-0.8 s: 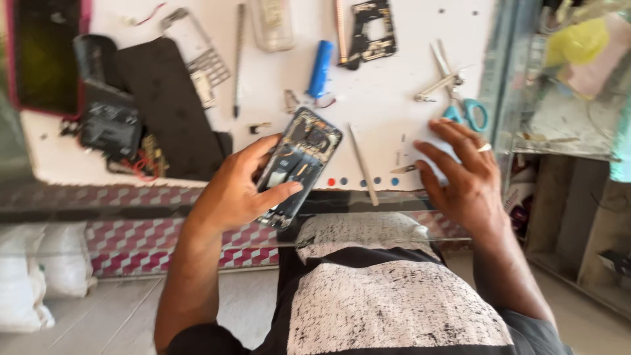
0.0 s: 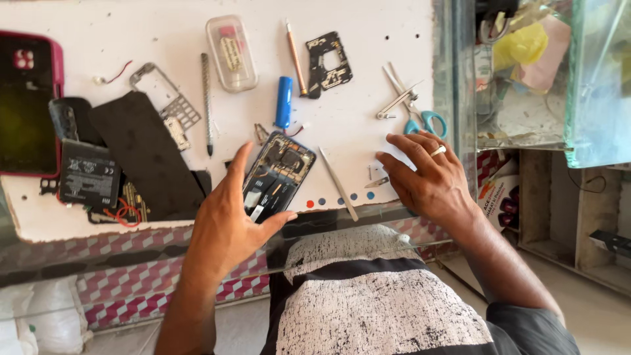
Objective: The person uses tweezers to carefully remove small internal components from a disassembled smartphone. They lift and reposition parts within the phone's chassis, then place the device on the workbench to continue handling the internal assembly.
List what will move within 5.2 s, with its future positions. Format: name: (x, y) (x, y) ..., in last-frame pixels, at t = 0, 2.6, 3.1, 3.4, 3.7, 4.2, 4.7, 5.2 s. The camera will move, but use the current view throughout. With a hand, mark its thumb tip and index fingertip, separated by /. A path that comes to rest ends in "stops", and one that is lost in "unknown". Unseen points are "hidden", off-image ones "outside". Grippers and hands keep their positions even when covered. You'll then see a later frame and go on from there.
opened smartphone chassis: (277, 177) hidden (238, 183) stops
teal-handled scissors: (414, 106) (414, 106) (414, 106) (414, 106) (414, 106) (428, 108) (448, 110) (329, 141)
left hand: (293, 214)/(244, 141) (314, 80)/(298, 51) (279, 164)/(280, 156) (260, 163)/(259, 159) (234, 99)/(234, 99) (232, 104)/(230, 98) (268, 107)/(271, 104) (272, 106)/(282, 106)
right hand: (389, 170)/(380, 154) (379, 175)/(377, 159) (421, 139)/(426, 121) (411, 139)/(422, 123) (427, 88)/(427, 58) (424, 81)/(431, 79) (446, 119)/(441, 66) (323, 165)/(325, 120)

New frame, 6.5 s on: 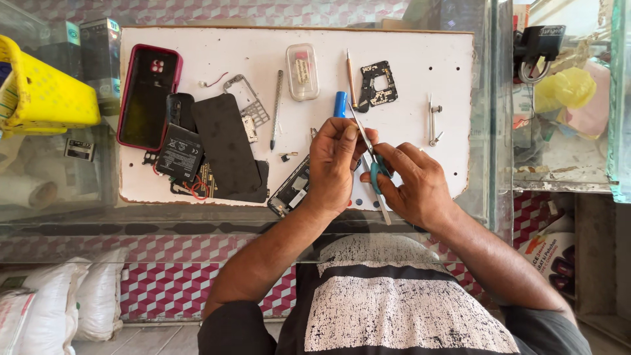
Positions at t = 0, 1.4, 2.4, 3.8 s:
teal-handled scissors: (372, 158) (410, 137) stops
metal tweezers: (378, 193) (378, 193) (454, 181) (431, 152)
left hand: (350, 130)/(356, 131) (248, 135)/(256, 133) (339, 165)/(343, 163) (353, 164)/(357, 165)
right hand: (381, 175)/(376, 143) (404, 212)/(379, 201) (429, 206)/(426, 205) (396, 159)/(402, 151)

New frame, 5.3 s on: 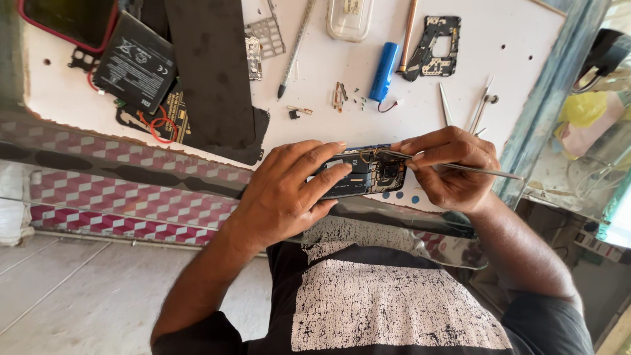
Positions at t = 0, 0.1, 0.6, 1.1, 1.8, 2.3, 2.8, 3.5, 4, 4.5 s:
metal tweezers: (451, 165) (449, 166) (443, 174) (445, 175) (446, 175) (444, 177) (441, 179) (437, 177) (445, 186) (442, 187)
left hand: (331, 205)/(346, 167) (331, 206)/(344, 174) (336, 205)/(338, 184) (336, 202)/(323, 197) (336, 201)/(323, 199) (336, 199)/(323, 199) (337, 200)/(323, 200) (337, 204)/(326, 196) (338, 198)/(336, 193) (338, 199)/(334, 193)
right hand: (413, 161)/(419, 163) (410, 162)/(417, 164) (403, 161)/(411, 166) (406, 162)/(415, 168) (406, 164)/(416, 167) (402, 162)/(413, 168) (400, 163)/(410, 169) (400, 164)/(410, 166) (405, 171)/(414, 172) (402, 173)/(411, 173)

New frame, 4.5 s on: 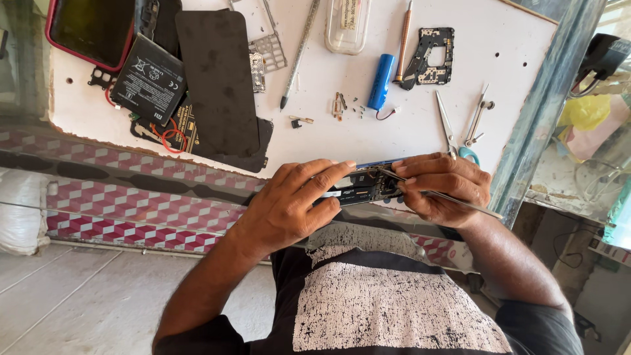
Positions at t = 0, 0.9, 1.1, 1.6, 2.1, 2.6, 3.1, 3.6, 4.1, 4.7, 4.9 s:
metal tweezers: (440, 194) (438, 193) (437, 193) (436, 190) (435, 190) (435, 192) (441, 184) (417, 159) (404, 157) stops
left hand: (339, 205)/(335, 199) (339, 205)/(332, 201) (339, 206)/(333, 200) (337, 206)/(329, 203) (338, 206)/(332, 201) (338, 204)/(329, 202) (337, 202)/(330, 198) (336, 211)/(338, 191) stops
right hand: (401, 181)/(410, 180) (400, 179)/(411, 179) (399, 179)/(410, 179) (397, 176)/(410, 177) (396, 177)/(408, 176) (395, 176)/(408, 176) (412, 178)/(417, 175) (381, 205)/(394, 151) (373, 206)/(380, 150) (374, 206)/(380, 152) (374, 212)/(381, 149)

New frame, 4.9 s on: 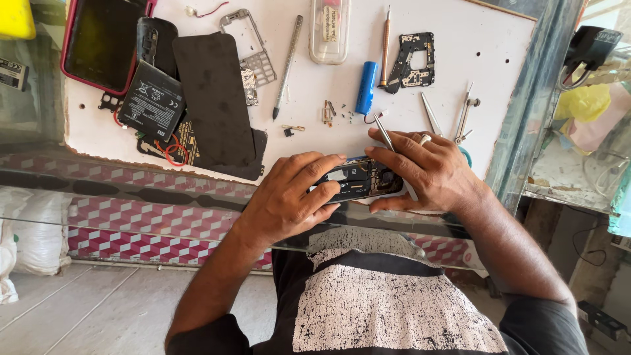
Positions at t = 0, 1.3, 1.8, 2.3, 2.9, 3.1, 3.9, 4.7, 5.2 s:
opened smartphone chassis: (352, 179) (350, 179) (349, 179) (355, 186) (399, 140) (435, 147) (418, 160) (410, 124) (408, 130)
metal tweezers: (396, 158) (390, 160) (390, 157) (401, 161) (460, 162) (495, 155) (481, 146) (514, 122) (511, 132)
left hand: (335, 208)/(334, 188) (333, 205)/(333, 187) (333, 206)/(334, 185) (339, 209)/(333, 188) (396, 201)/(365, 140) (401, 212)/(382, 111) (387, 134)/(401, 130) (377, 154)/(368, 88) (380, 174)/(361, 87)
right hand: (371, 211)/(371, 149) (366, 202)/(369, 154) (366, 202)/(368, 152) (373, 208)/(384, 145) (436, 141)/(428, 121) (477, 119)/(463, 118) (440, 160)/(445, 122) (451, 163)/(496, 121) (449, 164)/(494, 127)

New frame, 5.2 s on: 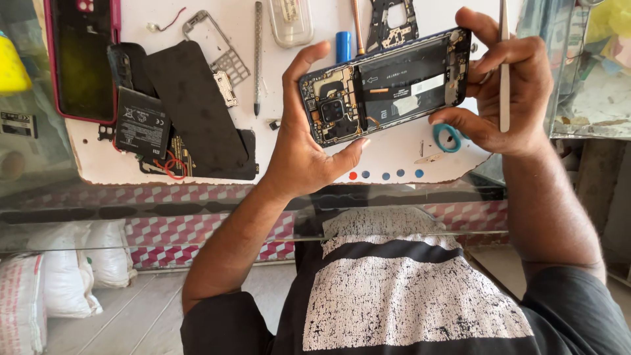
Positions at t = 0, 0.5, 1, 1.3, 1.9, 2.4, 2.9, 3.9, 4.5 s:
metal tweezers: (505, 61) (502, 59) (503, 61) (500, 60) (496, 63) (495, 67) (494, 71) (495, 70) (501, 75)
right hand: (441, 114)/(483, 61) (440, 116)/(480, 64) (438, 115)/(479, 66) (436, 116)/(477, 67) (435, 118)/(473, 67) (433, 124)/(470, 72) (434, 128)/(470, 75) (434, 133)/(471, 74) (436, 136)/(474, 78)

